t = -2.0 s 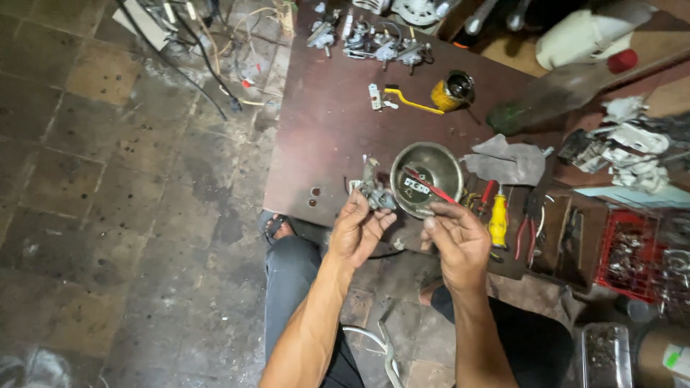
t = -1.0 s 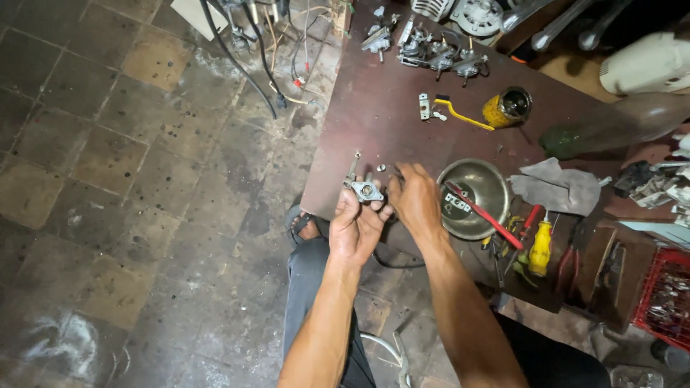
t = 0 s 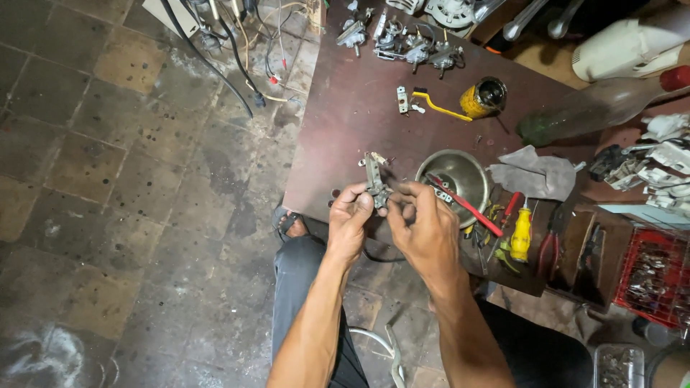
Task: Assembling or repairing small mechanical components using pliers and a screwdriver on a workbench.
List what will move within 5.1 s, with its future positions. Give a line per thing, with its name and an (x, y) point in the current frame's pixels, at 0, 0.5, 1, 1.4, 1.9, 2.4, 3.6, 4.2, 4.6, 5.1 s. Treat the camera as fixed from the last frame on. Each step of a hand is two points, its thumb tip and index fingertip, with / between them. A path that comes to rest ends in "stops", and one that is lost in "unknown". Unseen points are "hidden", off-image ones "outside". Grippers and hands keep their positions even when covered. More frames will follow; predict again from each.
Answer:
gray metal valve body: (375, 185) (374, 187) (373, 189) (363, 193) (368, 200) (372, 200) (381, 206) stops
small metal valve pin: hidden (399, 203) (405, 211) (399, 217) (400, 220) (398, 220) (413, 230) stops
left hand: (367, 195)/(369, 186) (358, 193)/(369, 183) (363, 201)/(369, 184) (388, 218)/(364, 202) (396, 226)/(373, 211) (400, 227)/(378, 209) (408, 234)/(388, 217) (409, 233)/(387, 216) (406, 234)/(387, 218) (404, 229)/(385, 214)
right hand: (391, 201)/(401, 187) (406, 210)/(434, 202) (411, 213)/(441, 210) (404, 220)/(430, 216) (403, 222)/(426, 223) (400, 223)/(422, 229) (409, 236)/(413, 228) (411, 235)/(413, 228) (417, 234)/(411, 227) (408, 234)/(408, 217)

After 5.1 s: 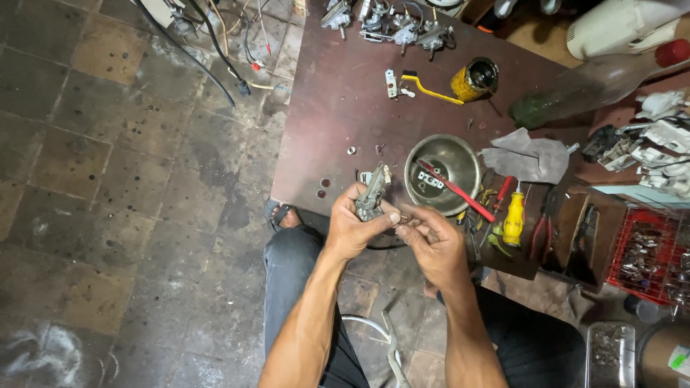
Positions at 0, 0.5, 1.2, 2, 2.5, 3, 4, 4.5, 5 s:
gray metal valve body: (372, 195) (367, 192) (337, 179) (297, 178) (318, 178) (307, 183) (326, 185) (344, 216) (379, 286)
small metal valve pin: (404, 218) (398, 214) (362, 191) (326, 168) (349, 183) (370, 152) (371, 150) hidden hidden
left hand: (398, 220)/(379, 205) (393, 213)/(375, 200) (367, 184)/(345, 180) (323, 173)/(307, 178) (346, 185)/(327, 180) (279, 173)/(302, 173) (302, 176)/(318, 179) (325, 206)/(342, 209) (363, 282)/(377, 282)
right hand: (402, 224)/(403, 208) (405, 218)/(404, 207) (392, 196)/(393, 183) (368, 166)/(366, 151) (354, 183)/(351, 176) (375, 147)/(377, 142) (403, 265)/(409, 271) (468, 285)/(471, 274) (527, 243)/(529, 236)

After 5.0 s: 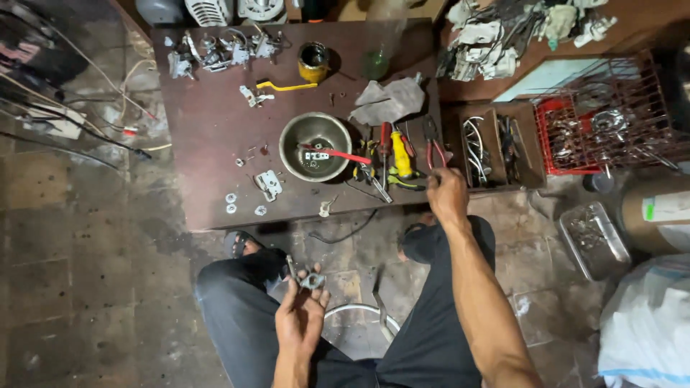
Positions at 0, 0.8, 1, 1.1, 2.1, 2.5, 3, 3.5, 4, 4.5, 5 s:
gray metal valve body: (307, 279) (314, 266) (315, 268) (316, 269) (320, 271) (314, 272) (316, 274) (325, 270) (323, 270) (287, 274) (286, 276)
green-handled needle-nose pliers: (399, 180) (404, 182) (415, 189) (412, 185) (395, 259) (360, 310) (359, 307) (366, 305) (368, 307) (369, 320) (371, 319)
left hand: (292, 281)/(304, 276) (301, 269)/(310, 263) (303, 271)/(312, 264) (302, 271)/(312, 265) (304, 275)/(314, 265) (301, 279)/(311, 268) (307, 280)/(316, 274) (319, 280)/(326, 269) (321, 283)/(327, 269) (274, 282)/(282, 270) (273, 284)/(281, 273)
right hand: (434, 181)/(433, 174) (410, 193)/(417, 190) (414, 191)/(418, 189) (423, 184)/(416, 192) (399, 268)/(393, 265) (372, 324)/(363, 319) (369, 322)/(362, 318) (370, 329)/(369, 321) (371, 329)/(371, 321) (381, 345)/(377, 335) (382, 343)/(379, 332)

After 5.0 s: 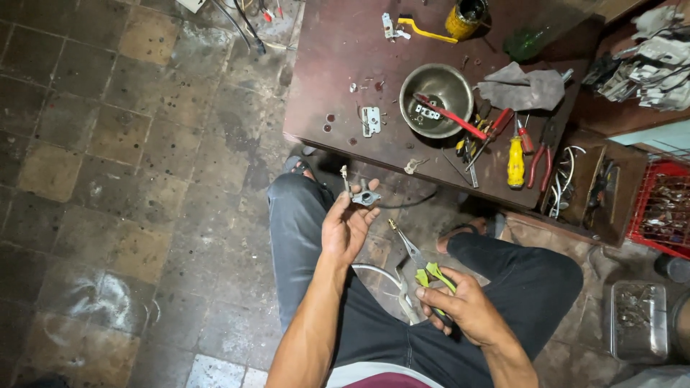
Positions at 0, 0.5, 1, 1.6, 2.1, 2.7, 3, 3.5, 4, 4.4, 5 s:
gray metal valve body: (361, 195) (326, 124) (323, 107) (323, 118) stops
green-handled needle-nose pliers: (425, 269) (428, 247) (410, 215) (404, 196) (429, 200) (485, 169) (489, 167) (490, 166) stops
small brass valve core: (392, 224) (402, 199) (387, 167) (382, 154) (369, 135) hidden hidden hidden hidden hidden (368, 73)
left hand: (346, 197)/(357, 191) (330, 140)/(322, 133) (323, 111)/(317, 109) (375, 158)/(383, 144) (372, 141)/(372, 136) (377, 96)/(375, 94) (357, 90)/(360, 73) (355, 75)/(367, 74) (361, 70)/(368, 72) (361, 72)/(368, 71) (395, 114)/(393, 112)
right hand: (422, 294)/(420, 285) (422, 271)/(421, 264) (402, 236)/(403, 231) (396, 215)/(398, 210) (430, 206)/(425, 204) (474, 176)/(499, 168) (475, 175)/(504, 163) (476, 174)/(505, 162) (471, 174)/(486, 162) (460, 181)/(471, 171) (484, 183)/(487, 179)

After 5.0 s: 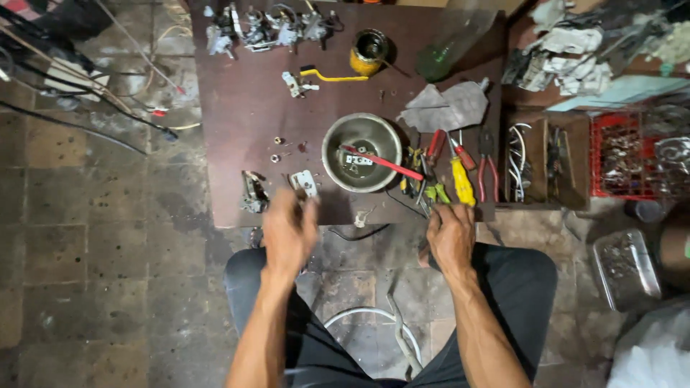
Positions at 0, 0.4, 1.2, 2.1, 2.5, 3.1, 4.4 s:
thin metal needle tool: hidden hidden hidden hidden (450, 236) (432, 228) (312, 181)
left hand: (310, 200)/(309, 195) (355, 274)/(355, 267) (345, 255)/(346, 250) (305, 203)/(303, 187) (281, 159)/(280, 157) (295, 160)/(288, 146) (302, 182)/(302, 169)
right hand: (431, 213)/(433, 208) (439, 207)/(453, 193) (466, 136)/(471, 136) (469, 216)/(459, 203) (457, 243)/(449, 233) (422, 242)/(417, 233) (321, 199)/(317, 182)

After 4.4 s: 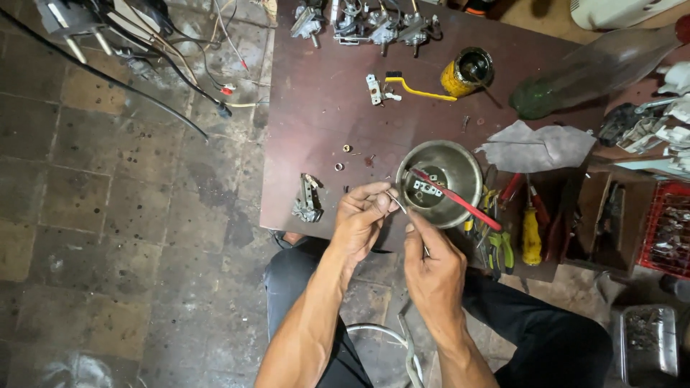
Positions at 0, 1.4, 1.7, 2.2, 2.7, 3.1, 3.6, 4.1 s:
left hand: (383, 202)/(385, 186) (386, 209)/(386, 195) (387, 209)/(385, 196) (386, 211)/(385, 197) (389, 210)/(387, 196) stops

